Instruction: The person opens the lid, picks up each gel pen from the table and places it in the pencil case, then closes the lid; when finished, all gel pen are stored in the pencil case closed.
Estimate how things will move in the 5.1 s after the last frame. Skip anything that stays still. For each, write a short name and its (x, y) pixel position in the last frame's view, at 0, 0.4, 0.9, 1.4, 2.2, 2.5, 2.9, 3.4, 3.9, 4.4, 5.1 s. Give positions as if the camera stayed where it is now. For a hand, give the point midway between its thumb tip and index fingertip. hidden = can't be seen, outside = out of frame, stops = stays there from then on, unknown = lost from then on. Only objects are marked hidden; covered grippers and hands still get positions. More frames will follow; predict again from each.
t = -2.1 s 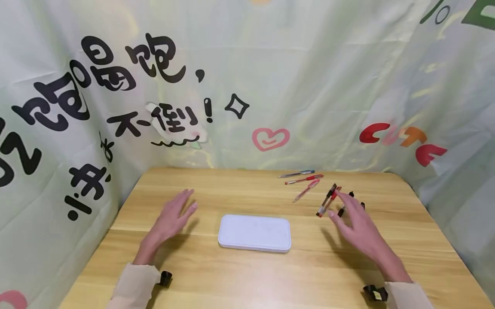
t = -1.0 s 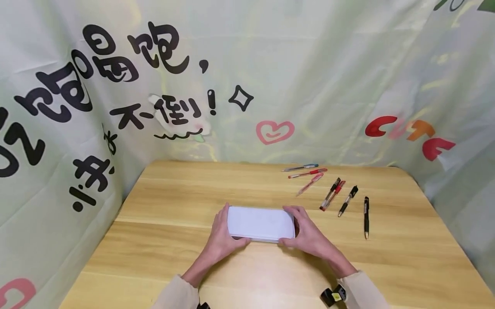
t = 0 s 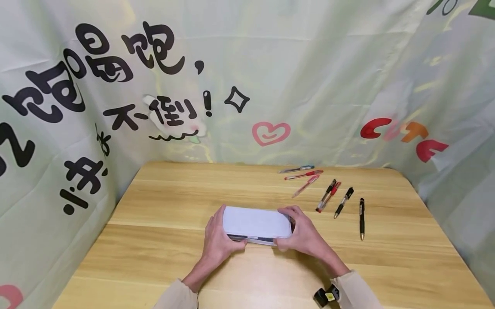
pale lavender pencil case: (257, 225) (258, 224) (257, 223) (256, 216) (254, 214) (255, 213) (255, 212) (254, 210) (253, 206) stops
solid black pen with silver tip: (362, 219) (362, 219) (362, 219) (362, 219) (362, 219) (362, 219) (362, 219) (362, 219) (362, 219) (364, 219) (350, 205)
left hand: (239, 224) (239, 223) (234, 221) (235, 225) (232, 225) (232, 224) (231, 224) (231, 223) (231, 218) stops
right hand: (280, 227) (285, 221) (292, 208) (295, 190) (291, 192) (290, 193) (293, 192) (321, 190) (367, 197) (367, 211) (353, 198)

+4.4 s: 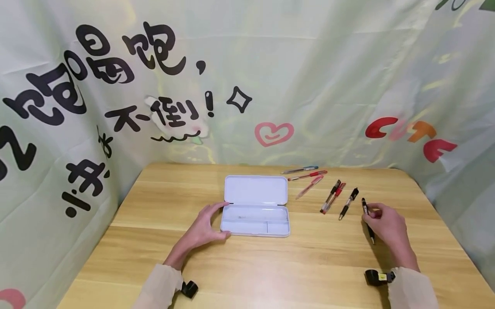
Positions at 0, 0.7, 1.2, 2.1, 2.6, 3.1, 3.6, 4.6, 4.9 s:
solid black pen with silver tip: (369, 221) (355, 207) (325, 201) (265, 201) (253, 216) stops
right hand: (373, 213) (358, 199) (328, 198) (271, 204) (257, 216) (257, 217) (275, 204) (354, 191) (354, 199)

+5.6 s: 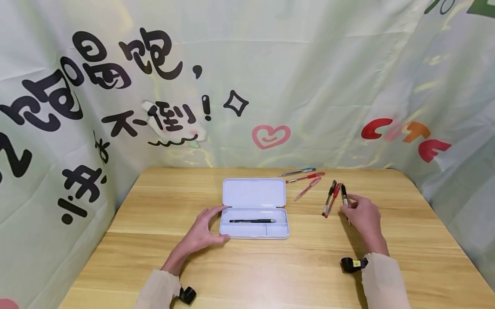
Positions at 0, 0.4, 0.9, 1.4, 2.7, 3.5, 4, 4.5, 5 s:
black and clear retractable pen: (346, 203) (345, 195) (324, 189) (298, 194) (254, 216) stops
right hand: (351, 202) (350, 192) (332, 191) (308, 196) (261, 217) (293, 198) (334, 186) (339, 196) (344, 201)

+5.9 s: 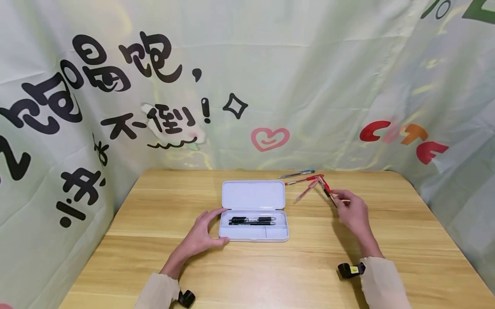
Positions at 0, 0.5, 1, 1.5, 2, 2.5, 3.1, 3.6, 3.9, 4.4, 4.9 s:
red capped gel pen: (329, 191) (309, 192) (287, 199) (261, 207) (252, 215) stops
right hand: (339, 196) (320, 197) (297, 203) (272, 210) (263, 214) (265, 211) (304, 194) (332, 190) (339, 198) (340, 205) (338, 199)

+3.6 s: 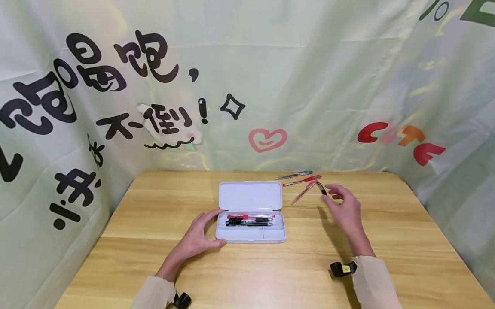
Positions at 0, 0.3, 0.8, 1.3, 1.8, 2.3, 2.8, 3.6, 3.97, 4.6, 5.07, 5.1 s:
clear gel pen with black grip: (326, 196) (326, 196) (330, 200) (328, 195) (312, 190) (282, 198) (262, 210) (254, 213) stops
right hand: (330, 191) (336, 200) (338, 206) (336, 200) (322, 196) (294, 203) (274, 213) (268, 214) (279, 207) (311, 188) stops

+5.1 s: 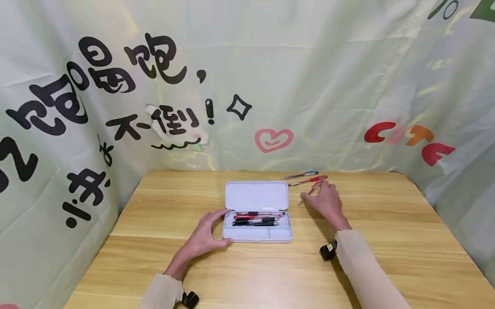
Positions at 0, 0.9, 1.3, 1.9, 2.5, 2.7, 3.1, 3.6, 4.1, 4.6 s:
pink gel pen: (311, 191) (320, 200) (315, 201) (306, 197) (287, 195) (275, 202) (259, 215) (257, 221) stops
right hand: (315, 191) (327, 206) (323, 207) (313, 198) (300, 197) (288, 202) (274, 214) (268, 222) (269, 222) (284, 205)

